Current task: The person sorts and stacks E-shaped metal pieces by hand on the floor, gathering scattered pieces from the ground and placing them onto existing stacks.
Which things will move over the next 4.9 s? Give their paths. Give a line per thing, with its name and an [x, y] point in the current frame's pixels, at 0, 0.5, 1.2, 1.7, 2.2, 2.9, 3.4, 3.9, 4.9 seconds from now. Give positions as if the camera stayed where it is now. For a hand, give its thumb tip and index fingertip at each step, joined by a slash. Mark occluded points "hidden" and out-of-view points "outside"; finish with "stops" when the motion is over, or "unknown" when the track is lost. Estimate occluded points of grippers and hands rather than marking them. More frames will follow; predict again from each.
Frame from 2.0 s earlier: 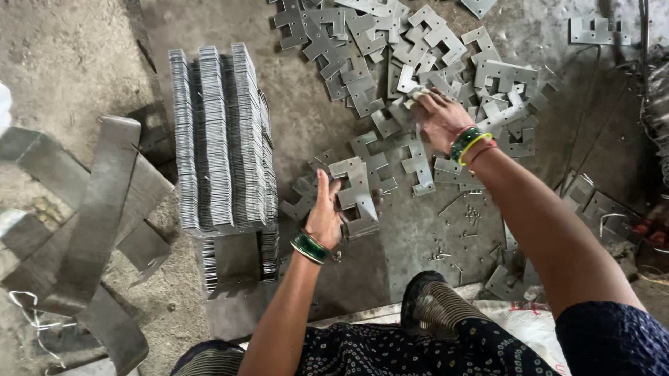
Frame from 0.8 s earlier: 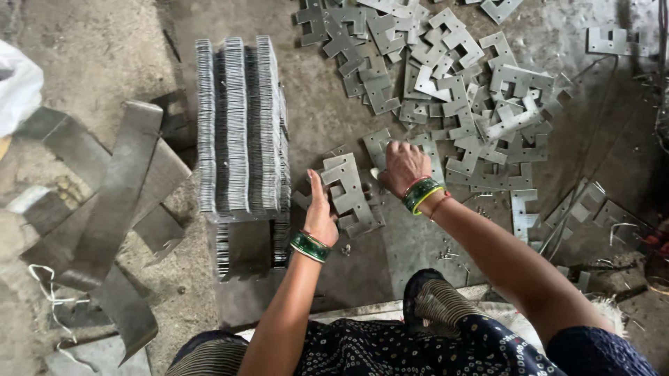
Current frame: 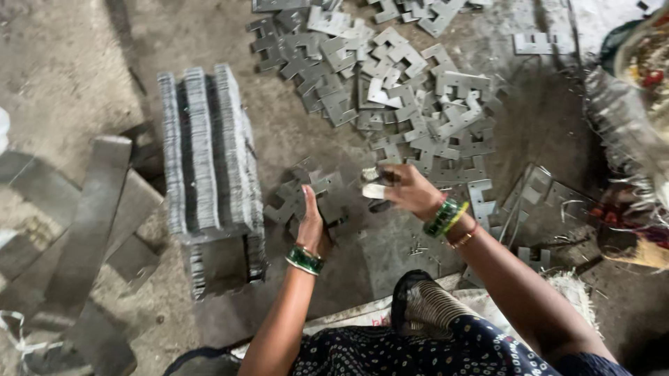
bunch of E-shaped metal plates: [330, 204] [341, 213] [360, 207] [367, 213] [377, 208] [371, 218] [367, 224] [356, 221] [343, 228]
left hand: [309, 192]/[306, 184] [310, 193]/[344, 192] [328, 177]/[370, 188] [337, 178]/[375, 191] [350, 174]/[390, 188] [335, 183]/[377, 191] [337, 191]/[336, 178] [348, 208]/[361, 206] [335, 212]/[346, 212]
right hand: [380, 184]/[374, 167] [399, 117]/[419, 103] [447, 147]/[435, 118] [457, 175]/[454, 161] [461, 160]/[474, 143] [461, 158]/[449, 132] [449, 170]/[444, 155] [422, 132]/[439, 108] [430, 191]/[425, 167]

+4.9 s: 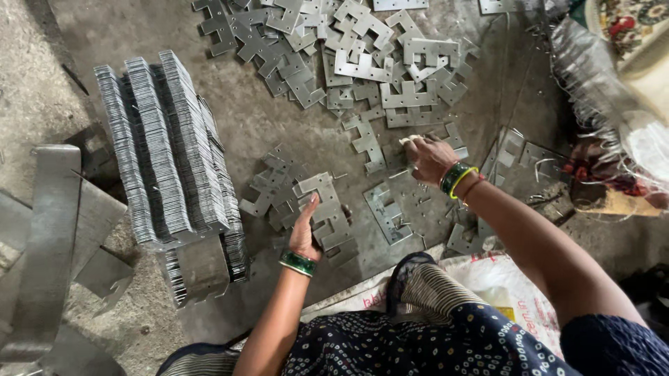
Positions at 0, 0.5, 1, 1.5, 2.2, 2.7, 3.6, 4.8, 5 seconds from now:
bunch of E-shaped metal plates: [325, 212] [340, 217] [329, 217] [330, 211] [395, 232] [375, 231] [300, 221] [230, 216] [231, 215]
E-shaped metal plate: [388, 213] [388, 213] [328, 222] hidden hidden hidden hidden hidden hidden
E-shaped metal plate: hidden hidden [412, 169] [425, 179] hidden hidden hidden hidden hidden
left hand: [315, 197]/[326, 195] [324, 202]/[343, 204] [313, 198]/[325, 197] [323, 204]/[331, 203] [378, 244]/[378, 234] [344, 208]/[356, 201] [261, 252]/[271, 218] [218, 236]/[157, 199] [216, 236]/[158, 199]
right hand: [408, 165]/[400, 141] [398, 191]/[405, 174] [420, 191]/[426, 172] [429, 162]/[430, 155] [391, 248]/[400, 212] [387, 250]/[392, 213] [338, 218]/[317, 199] [250, 227]/[264, 181] [249, 227]/[265, 182]

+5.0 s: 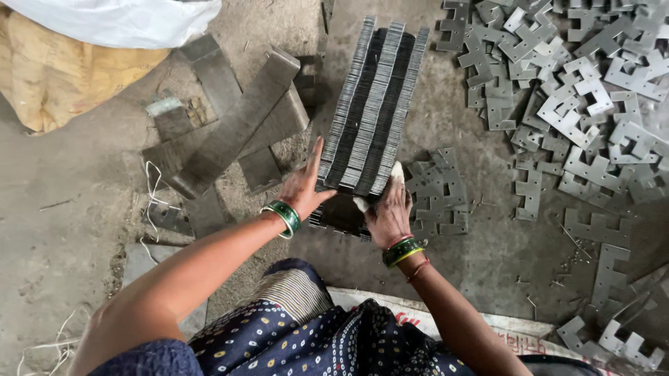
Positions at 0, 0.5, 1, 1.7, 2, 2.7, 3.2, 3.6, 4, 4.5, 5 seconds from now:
metal plate with a missing prong: hidden hidden hidden hidden hidden [345, 170] [360, 171] [355, 109] [340, 100] [335, 98] hidden
left hand: [332, 193]/[317, 136] [317, 191]/[316, 163] [317, 191]/[316, 166] [317, 191]/[320, 159] [326, 189]/[319, 162] [333, 164]/[313, 149] [344, 164]/[338, 156] [317, 104]/[316, 97] [297, 103]/[296, 98] [303, 101]/[300, 95] [109, 10]/outside
right hand: [360, 201]/[396, 173] [371, 206]/[392, 185] [375, 205]/[386, 191] [378, 206]/[384, 188] [379, 210]/[384, 189] [378, 213]/[385, 195] [381, 212]/[387, 193] [379, 205]/[391, 189] [381, 203]/[387, 191] [382, 204]/[386, 190] [375, 210]/[382, 194]

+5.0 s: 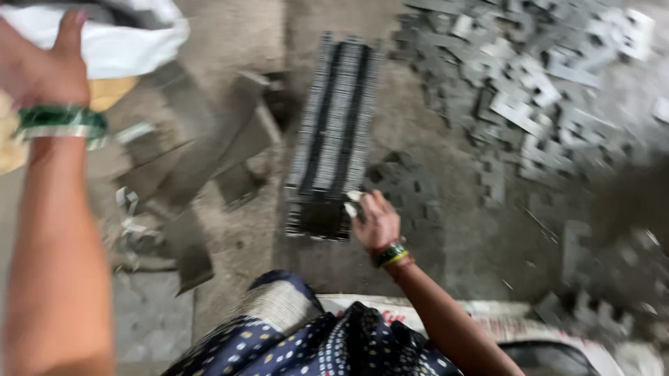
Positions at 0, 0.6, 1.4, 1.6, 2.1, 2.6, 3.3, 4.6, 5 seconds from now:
fanned bunch of E-shaped metal plates: hidden hidden hidden hidden [437, 176] [437, 176] [437, 176] [457, 180] [467, 186]
left hand: [71, 43]/[22, 12] [379, 133]/[374, 122] [404, 206]/[397, 194] [418, 211]/[411, 195] [441, 161]/[435, 146] [435, 153]/[433, 149] [386, 207]/[356, 194] [407, 207]/[402, 201] [403, 200]/[403, 197]
right hand: [354, 214]/[360, 198] [396, 177]/[377, 161] [611, 219]/[622, 192] [591, 254]/[594, 234] [501, 211]/[501, 195] [479, 201]/[491, 187] [491, 217]/[506, 194] [444, 193]/[444, 176] [453, 197]/[453, 179]

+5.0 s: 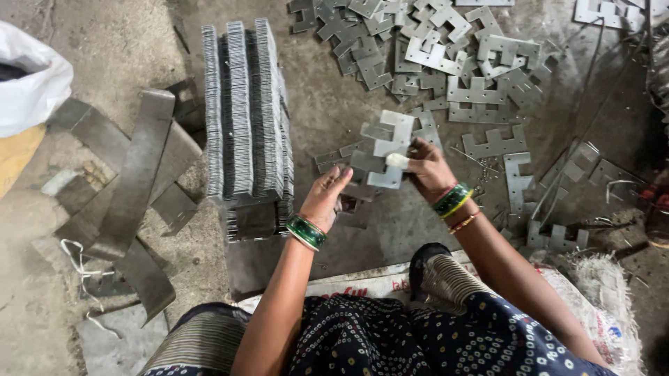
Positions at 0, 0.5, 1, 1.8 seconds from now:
fanned bunch of E-shaped metal plates: [383, 150] [415, 155] [396, 159] [366, 172]
small stack of E-shaped metal plates: hidden [354, 182] [351, 179] [296, 165]
left hand: [348, 175]/[350, 170] [333, 166]/[339, 161] [352, 171]/[345, 154] [294, 164]/[283, 150]
right hand: [394, 159]/[392, 140] [433, 157]/[430, 137] [401, 166]/[401, 148] [369, 172]/[388, 151]

